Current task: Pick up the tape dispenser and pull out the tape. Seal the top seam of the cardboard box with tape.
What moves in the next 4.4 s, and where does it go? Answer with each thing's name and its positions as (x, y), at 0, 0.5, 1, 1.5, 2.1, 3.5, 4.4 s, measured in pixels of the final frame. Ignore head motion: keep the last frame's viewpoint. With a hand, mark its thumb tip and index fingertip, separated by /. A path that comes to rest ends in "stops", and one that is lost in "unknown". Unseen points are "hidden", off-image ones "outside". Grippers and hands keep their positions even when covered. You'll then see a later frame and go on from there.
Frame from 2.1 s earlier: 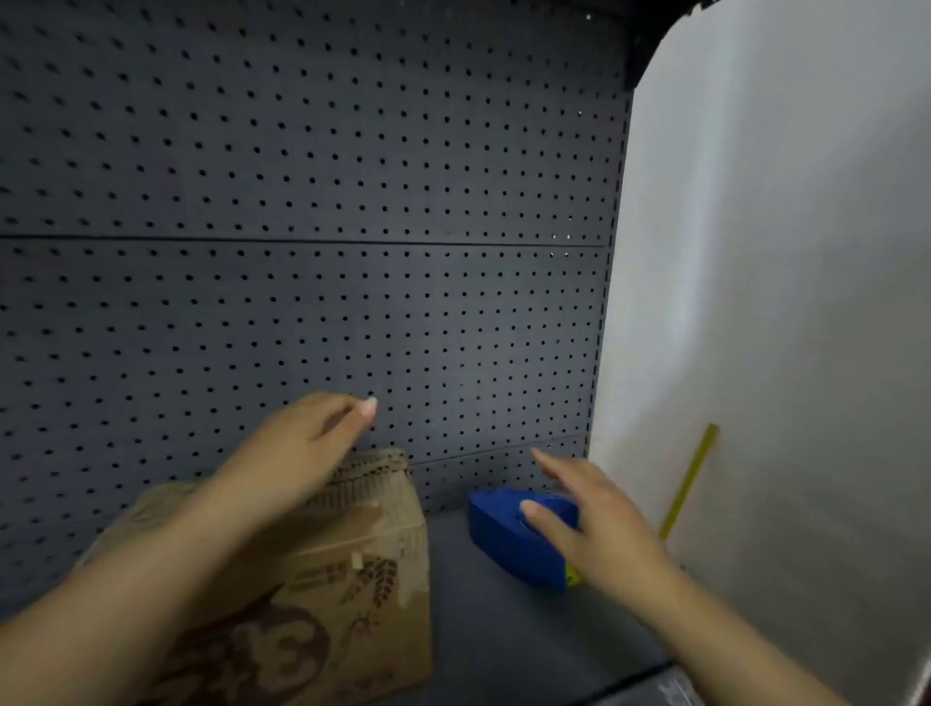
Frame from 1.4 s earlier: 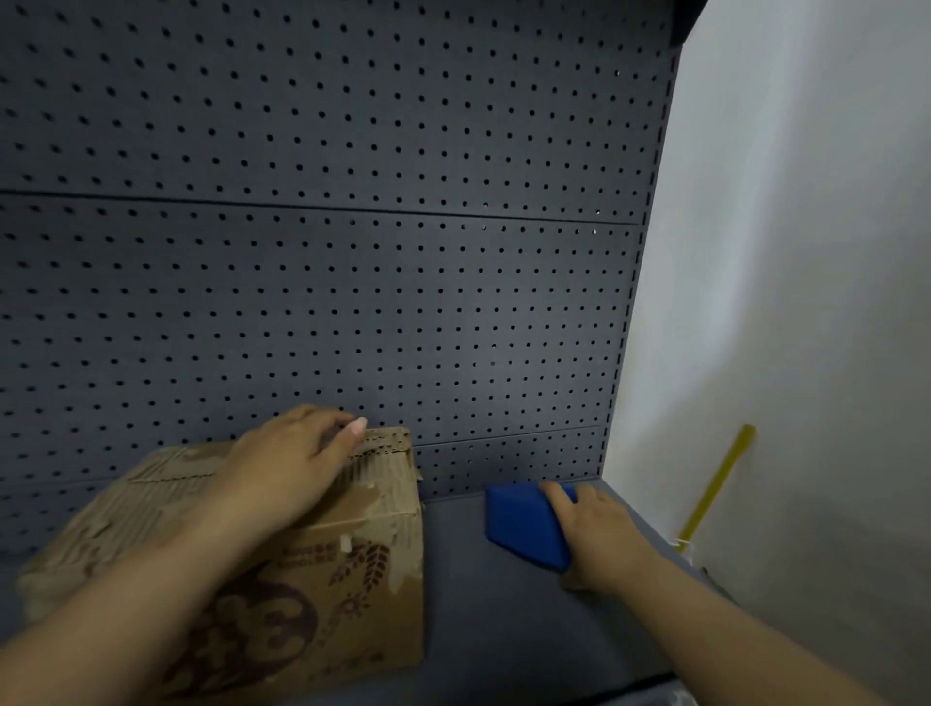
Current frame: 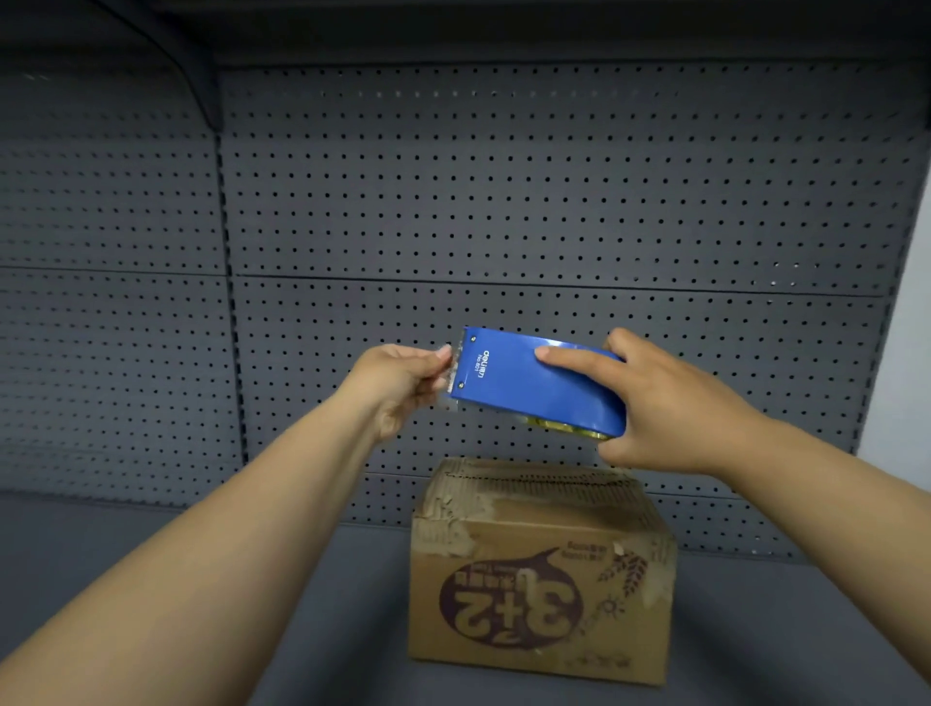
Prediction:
blue tape dispenser: (541, 384) (606, 413) (595, 440) (595, 449) (612, 455) (746, 496) (768, 503)
left hand: (453, 352)/(456, 365) (401, 414)/(403, 427) (427, 479)/(424, 489) (407, 491)/(416, 515) (498, 473)/(491, 453) (611, 490)/(601, 467) (613, 494)/(605, 470)
right hand: (591, 432)/(532, 341) (652, 452)/(596, 375) (608, 482)/(576, 400) (609, 482)/(569, 410) (656, 470)/(582, 416) (778, 519)/(724, 444) (788, 508)/(714, 476)

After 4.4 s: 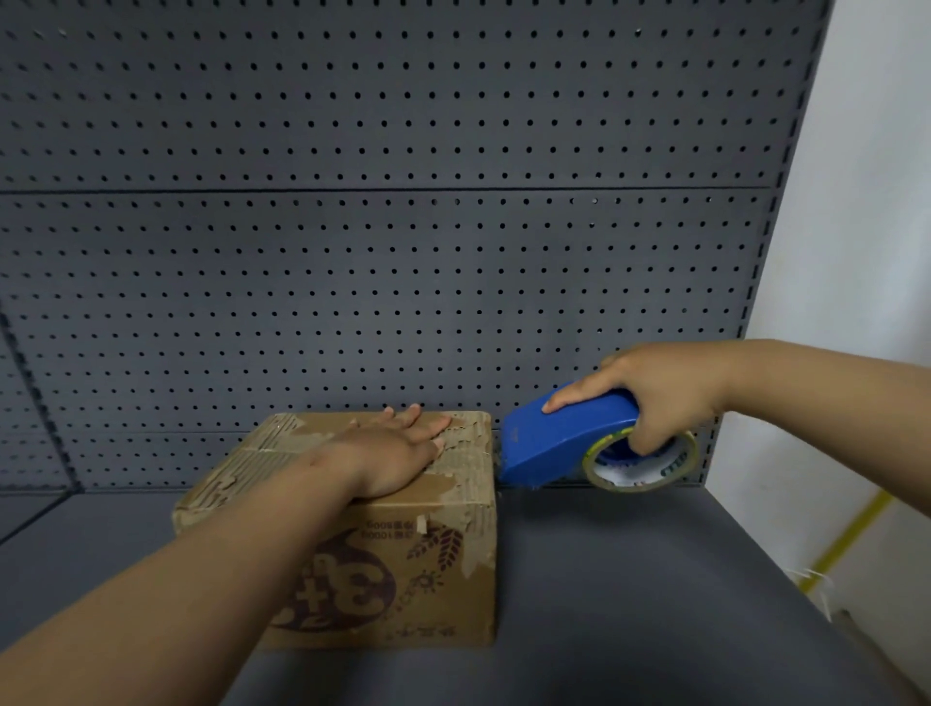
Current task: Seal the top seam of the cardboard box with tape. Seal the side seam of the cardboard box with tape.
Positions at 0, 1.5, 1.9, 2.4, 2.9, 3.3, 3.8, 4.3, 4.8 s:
blue tape dispenser: (594, 440) (341, 264) (163, 270) (75, 332) outside outside (63, 474) (83, 470) (93, 477)
left hand: (444, 438)/(451, 409) (299, 212)/(330, 245) (204, 237)/(221, 233) (154, 290)/(181, 285) (116, 309)/(125, 311) (136, 281)/(123, 295) (294, 379)/(275, 396) (296, 385)/(322, 386) (215, 420)/(325, 421)
right hand: (620, 443)/(533, 413) (371, 330)/(337, 211) (153, 342)/(166, 213) (76, 380)/(97, 272) outside outside (41, 528)/(94, 396) (55, 518)/(120, 403) (64, 539)/(117, 419)

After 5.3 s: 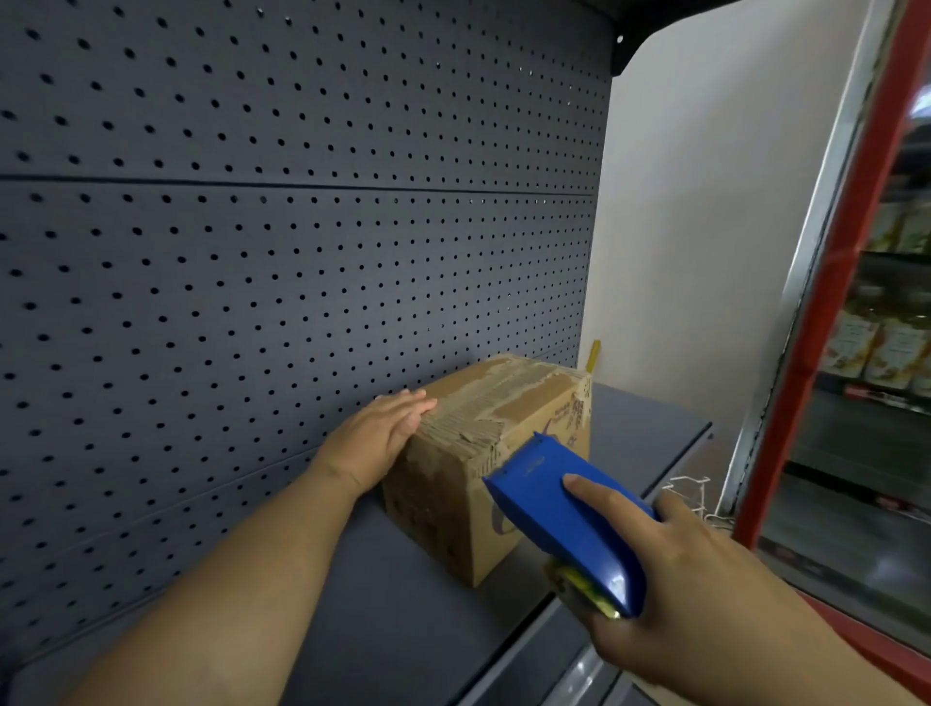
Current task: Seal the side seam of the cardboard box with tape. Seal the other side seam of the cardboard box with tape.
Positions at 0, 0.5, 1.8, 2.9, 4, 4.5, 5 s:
blue tape dispenser: (573, 527) (572, 551) (589, 536) (646, 488) (625, 329) (588, 291) (629, 338)
left hand: (427, 408)/(435, 395) (483, 411)/(476, 393) (498, 446)/(472, 408) (495, 444)/(474, 404) (542, 251)/(545, 297) (514, 251)/(518, 262) (508, 296)/(507, 305)
right hand: (552, 598)/(559, 457) (558, 629)/(546, 489) (571, 581)/(534, 507) (633, 498)/(616, 464) (619, 383)/(621, 285) (581, 339)/(580, 252) (624, 365)/(610, 294)

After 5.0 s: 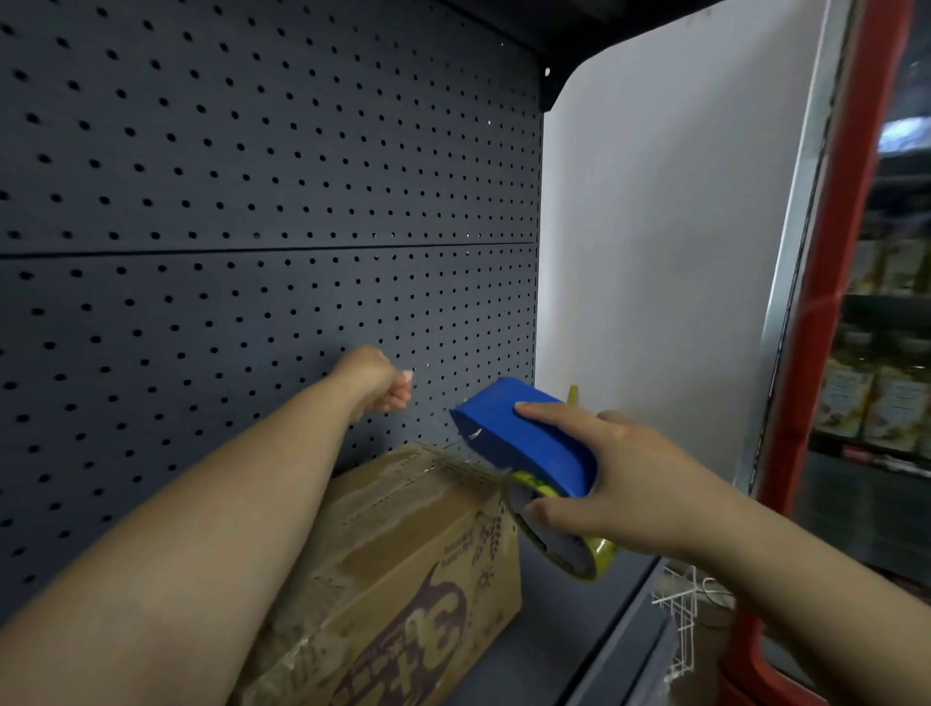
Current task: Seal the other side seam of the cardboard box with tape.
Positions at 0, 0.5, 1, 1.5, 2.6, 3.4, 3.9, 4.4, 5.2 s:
blue tape dispenser: (532, 459) (517, 473) (533, 482) (532, 484) (613, 552) (627, 586) (612, 579) (636, 599) (637, 470)
left hand: (411, 374)/(410, 386) (415, 436)/(396, 436) (442, 427)/(434, 448) (446, 450)/(446, 465) (448, 460)/(458, 448) (471, 465)/(465, 451) (469, 466)/(463, 450) (468, 468)/(464, 451) (474, 463)/(466, 438)
right hand: (523, 503)/(508, 391) (501, 511)/(491, 413) (517, 508)/(504, 416) (511, 513)/(502, 419) (599, 603)/(560, 473) (601, 616)/(558, 534) (584, 583)/(551, 526) (601, 605)/(555, 552) (616, 504)/(607, 432)

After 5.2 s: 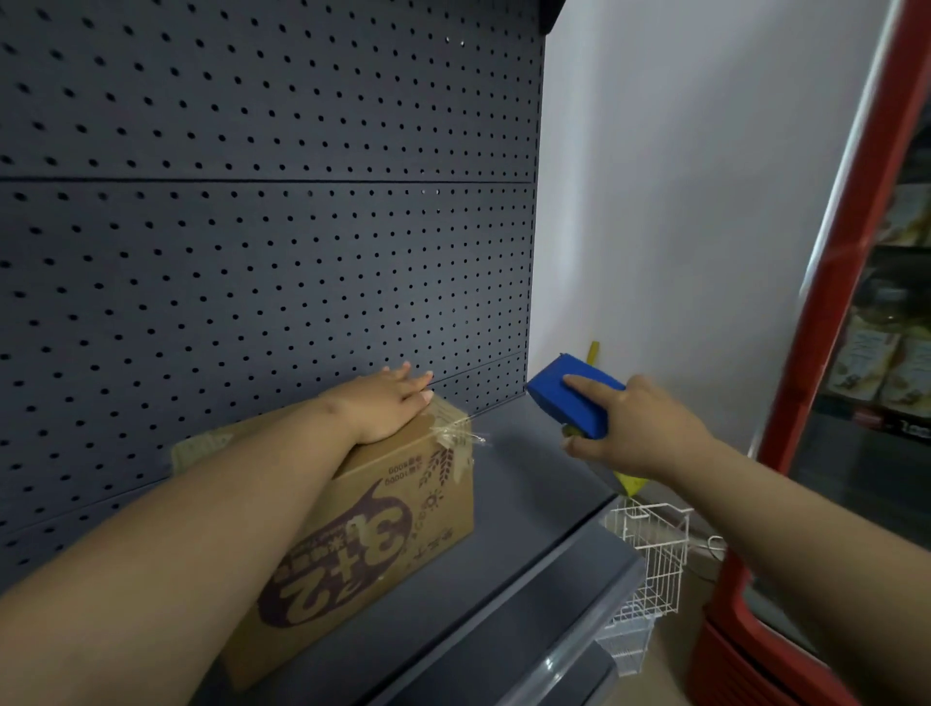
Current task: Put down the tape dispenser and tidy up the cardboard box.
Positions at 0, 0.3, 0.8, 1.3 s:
blue tape dispenser: (579, 403) (532, 418) (533, 445) (533, 445)
brown printed cardboard box: (342, 527) (342, 527) (342, 527) (358, 500)
left hand: (431, 390)/(433, 369) (428, 369)/(391, 395) (244, 378)/(253, 405) (168, 510)/(180, 480)
right hand: (555, 433)/(562, 369) (539, 425)/(525, 382) (483, 363)/(476, 342) (453, 385)/(415, 397)

